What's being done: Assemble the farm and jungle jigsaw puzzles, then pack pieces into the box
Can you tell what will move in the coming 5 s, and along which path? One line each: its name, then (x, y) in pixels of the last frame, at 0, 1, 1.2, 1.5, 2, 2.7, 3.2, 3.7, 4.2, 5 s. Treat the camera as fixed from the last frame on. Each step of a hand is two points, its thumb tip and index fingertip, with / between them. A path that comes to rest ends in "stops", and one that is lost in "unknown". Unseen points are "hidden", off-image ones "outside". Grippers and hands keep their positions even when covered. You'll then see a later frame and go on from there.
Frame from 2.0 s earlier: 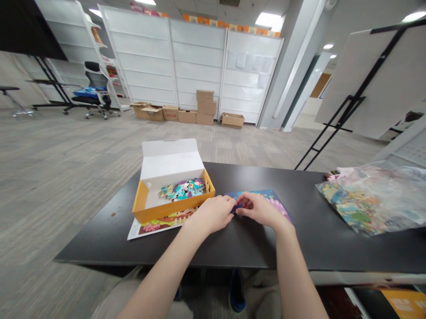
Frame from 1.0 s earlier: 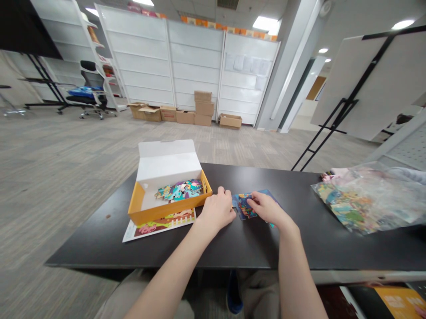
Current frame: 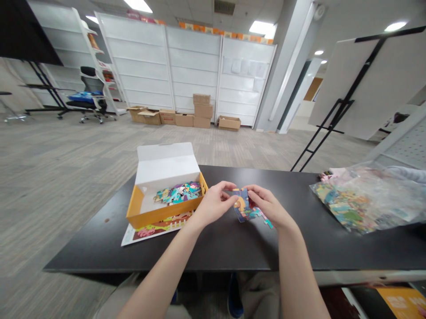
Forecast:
blue and teal jigsaw pieces: hidden (236, 203) (236, 203) (238, 202) (237, 201) (234, 202) (235, 203) (232, 204) (233, 206) (194, 176)
left hand: (239, 198)/(237, 190) (217, 192)/(219, 187) (238, 218)/(235, 210) (237, 216)/(231, 211) (237, 213)/(233, 208) (237, 207)/(236, 194) (229, 208)/(231, 197) (229, 210)/(233, 199) (233, 202)/(234, 198) (201, 177)/(201, 173)
right hand: (246, 192)/(240, 193) (250, 207)/(251, 205) (246, 208)/(248, 207) (245, 206)/(244, 206) (243, 214)/(236, 208) (242, 201)/(241, 201) (248, 207)/(250, 206) (246, 209)/(251, 207) (247, 206)/(250, 206) (248, 197)/(248, 195)

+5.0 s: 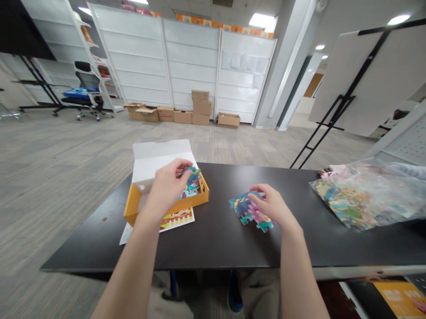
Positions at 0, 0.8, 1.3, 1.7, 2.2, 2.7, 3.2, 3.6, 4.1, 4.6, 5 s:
purple and teal jigsaw section: (256, 214) (251, 222) (253, 232) (253, 232) (253, 232) (253, 232) (253, 232) (253, 232) (253, 232) (253, 230) (243, 223)
dark blue patterned jigsaw pieces: (240, 206) (240, 209) (235, 209) (234, 203) (218, 185) hidden hidden hidden hidden hidden hidden
yellow jigsaw piece: hidden hidden hidden hidden (225, 192) (230, 190) (226, 203) (228, 202) (226, 197) hidden hidden
navy and purple jigsaw pieces: hidden hidden hidden hidden hidden hidden hidden hidden hidden (266, 231) (253, 222)
teal and pink jigsaw piece: hidden hidden hidden hidden hidden hidden hidden hidden (261, 251) (256, 248) (240, 235)
left hand: (199, 175)/(200, 171) (233, 213)/(232, 209) (231, 212)/(230, 198) (234, 199)/(233, 199) (221, 184)/(219, 183) (181, 181)/(184, 177) (210, 184)/(212, 179) (221, 195)/(222, 191) (221, 193)/(221, 194) (172, 185)/(170, 187) (210, 196)/(209, 194)
right hand: (248, 195)/(247, 192) (247, 208)/(251, 202) (240, 210)/(234, 199) (241, 210)/(237, 203) (232, 201)/(232, 189) (235, 201)/(232, 195) (228, 210)/(225, 200) (228, 207)/(226, 197) (234, 203)/(233, 193) (243, 220)/(245, 202) (240, 207)/(247, 200)

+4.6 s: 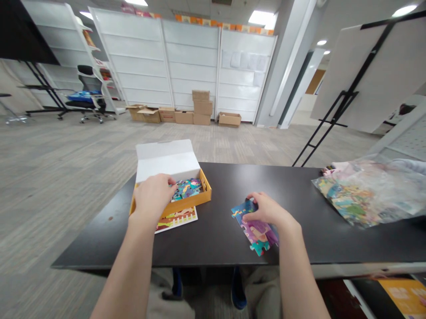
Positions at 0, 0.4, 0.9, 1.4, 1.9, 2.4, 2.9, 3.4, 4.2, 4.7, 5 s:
purple and teal jigsaw section: (255, 228) (246, 221) (244, 225) (244, 224) (243, 225) (235, 223) (235, 223) (235, 223) (235, 223) (234, 220) (231, 224)
navy and purple jigsaw pieces: (268, 229) (256, 220) (252, 220) (252, 217) (252, 215) (255, 199) (255, 193) (246, 194) (231, 185) (178, 195) (150, 200)
teal and pink jigsaw piece: (259, 245) (242, 233) (238, 236) (238, 234) (238, 233) (235, 232) (235, 232) (235, 232) (235, 232) (233, 232) (228, 235)
left hand: (175, 184)/(173, 186) (212, 195)/(211, 192) (248, 230)/(241, 203) (244, 224)/(239, 197) (244, 225)/(238, 198) (246, 206)/(246, 196) (242, 197)/(243, 193) (244, 203)/(243, 195) (230, 188)/(231, 180) unknown
right hand: (245, 218)/(247, 200) (242, 206)/(249, 198) (246, 212)/(250, 202) (247, 200)/(247, 198) (245, 211)/(247, 202) (252, 193)/(258, 188) (254, 189)/(259, 186) (250, 184)/(252, 190) (243, 187)/(240, 184) (233, 209)/(231, 196) (235, 204)/(235, 198)

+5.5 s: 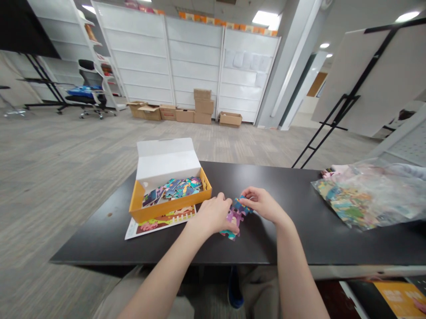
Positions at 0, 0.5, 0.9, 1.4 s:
purple and teal jigsaw section: (235, 217) (232, 219) (235, 214) (246, 200)
teal and pink jigsaw piece: (230, 232) (231, 225) (231, 222) (233, 219)
right hand: (239, 201)/(242, 199) (233, 212)/(233, 207) (234, 209)/(236, 202) (244, 197)/(245, 197)

